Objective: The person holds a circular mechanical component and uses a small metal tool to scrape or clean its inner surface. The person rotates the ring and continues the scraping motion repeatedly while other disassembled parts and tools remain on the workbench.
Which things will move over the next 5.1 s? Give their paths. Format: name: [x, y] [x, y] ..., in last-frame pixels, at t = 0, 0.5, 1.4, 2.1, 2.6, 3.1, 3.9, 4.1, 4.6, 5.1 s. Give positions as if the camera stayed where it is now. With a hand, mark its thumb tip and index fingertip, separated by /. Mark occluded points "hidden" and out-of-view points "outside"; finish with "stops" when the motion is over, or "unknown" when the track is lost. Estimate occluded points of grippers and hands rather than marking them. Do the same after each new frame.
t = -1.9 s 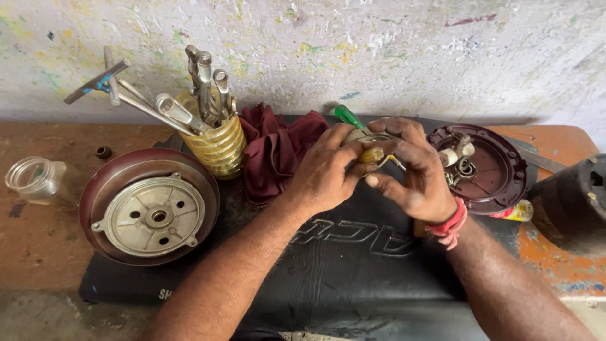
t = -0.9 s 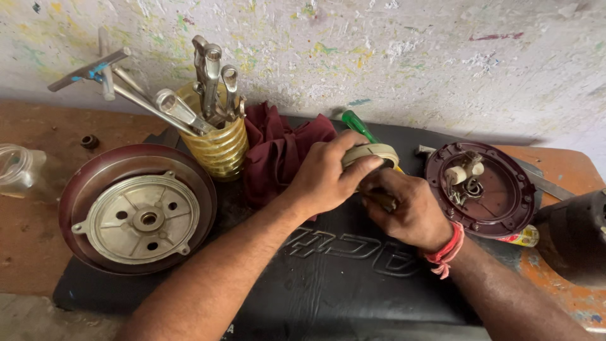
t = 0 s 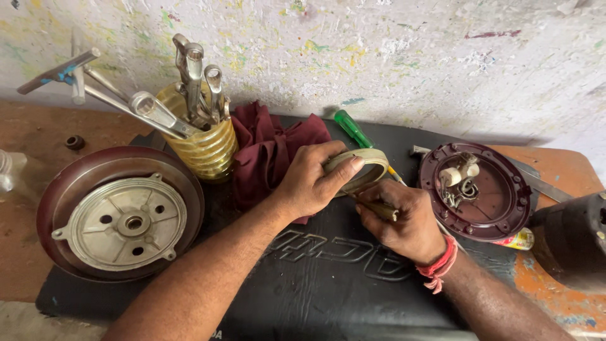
small yellow-handled scraping tool: [375, 207] [376, 220] [372, 223] [378, 218] [372, 222] [368, 220] [385, 214] [397, 212] [375, 217] [376, 221]
right hand: [362, 213]/[365, 201] [361, 219]/[360, 208] [360, 223]/[356, 210] [358, 219]/[361, 209] [357, 224]/[354, 211] [355, 224]/[354, 212] [371, 222]/[369, 209] [381, 215]/[383, 203] [360, 221]/[360, 207] [361, 226]/[358, 212]

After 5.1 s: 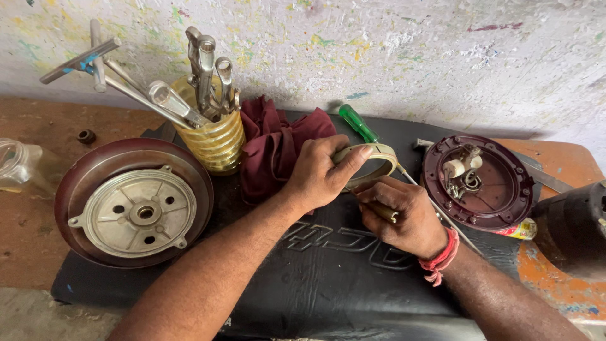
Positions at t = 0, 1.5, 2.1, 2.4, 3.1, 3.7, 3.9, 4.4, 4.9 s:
small yellow-handled scraping tool: [381, 209] [380, 213] [380, 214] [387, 204] [380, 210] [376, 206] [379, 208] [375, 212] [392, 199]
left hand: [369, 150]/[352, 162] [371, 150]/[354, 157] [370, 148]/[356, 155] [364, 144]/[352, 160] [368, 149]/[354, 160] [367, 149]/[350, 160] [366, 148]/[351, 158] [368, 148]/[352, 157] [357, 146]/[336, 161]
right hand: [365, 214]/[362, 201] [365, 215]/[362, 203] [367, 222]/[363, 209] [373, 208]/[371, 195] [365, 211]/[361, 199] [363, 211]/[360, 197] [362, 211]/[359, 198] [364, 215]/[360, 201] [375, 200]/[373, 189]

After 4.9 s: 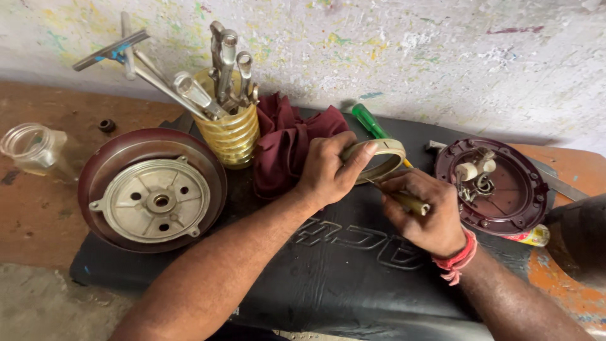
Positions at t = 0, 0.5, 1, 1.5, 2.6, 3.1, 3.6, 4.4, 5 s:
small yellow-handled scraping tool: [405, 200] [382, 202] [383, 203] [385, 208] [380, 200] [384, 208] [381, 205] [406, 191] [386, 203]
left hand: [372, 146]/[351, 160] [372, 143]/[352, 160] [374, 145]/[353, 160] [374, 145]/[353, 160] [375, 146]/[354, 160] [373, 145]/[355, 160] [373, 145]/[355, 159] [370, 147]/[366, 148] [376, 146]/[364, 155]
right hand: [388, 200]/[387, 189] [369, 206]/[365, 191] [369, 204]/[365, 192] [368, 208]/[366, 196] [369, 205]/[363, 191] [369, 209]/[365, 197] [369, 208]/[363, 196] [389, 195]/[390, 182] [370, 202]/[366, 187]

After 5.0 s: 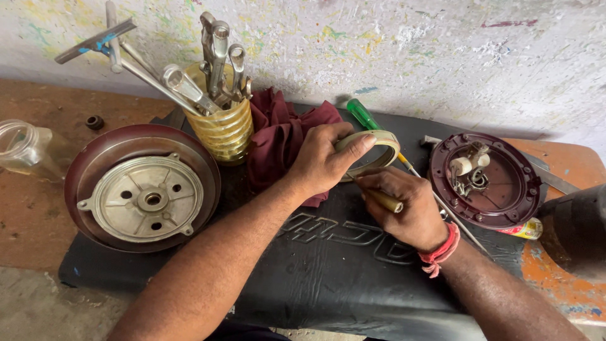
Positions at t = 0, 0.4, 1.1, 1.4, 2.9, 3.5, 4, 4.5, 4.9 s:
right hand: [365, 198]/[362, 183] [359, 199]/[362, 186] [354, 190]/[359, 181] [358, 192]/[359, 179] [357, 190]/[360, 180] [358, 202]/[358, 194] [364, 194]/[363, 181] [360, 191]/[364, 181] [359, 189]/[365, 183]

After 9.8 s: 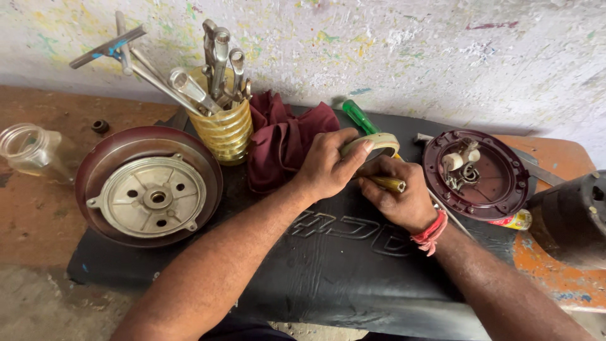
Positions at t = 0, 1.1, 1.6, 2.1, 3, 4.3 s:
small yellow-handled scraping tool: [384, 182] [382, 186] [380, 183] [381, 181] [387, 190] [412, 169]
left hand: [370, 145]/[356, 153] [370, 142]/[356, 153] [368, 141]/[356, 152] [368, 142]/[355, 152] [368, 140]/[354, 151] [344, 199]/[355, 172]
right hand: [362, 185]/[364, 175] [360, 186]/[359, 176] [361, 185]/[361, 173] [361, 184]/[362, 175] [370, 196]/[368, 191] [391, 154]/[394, 126]

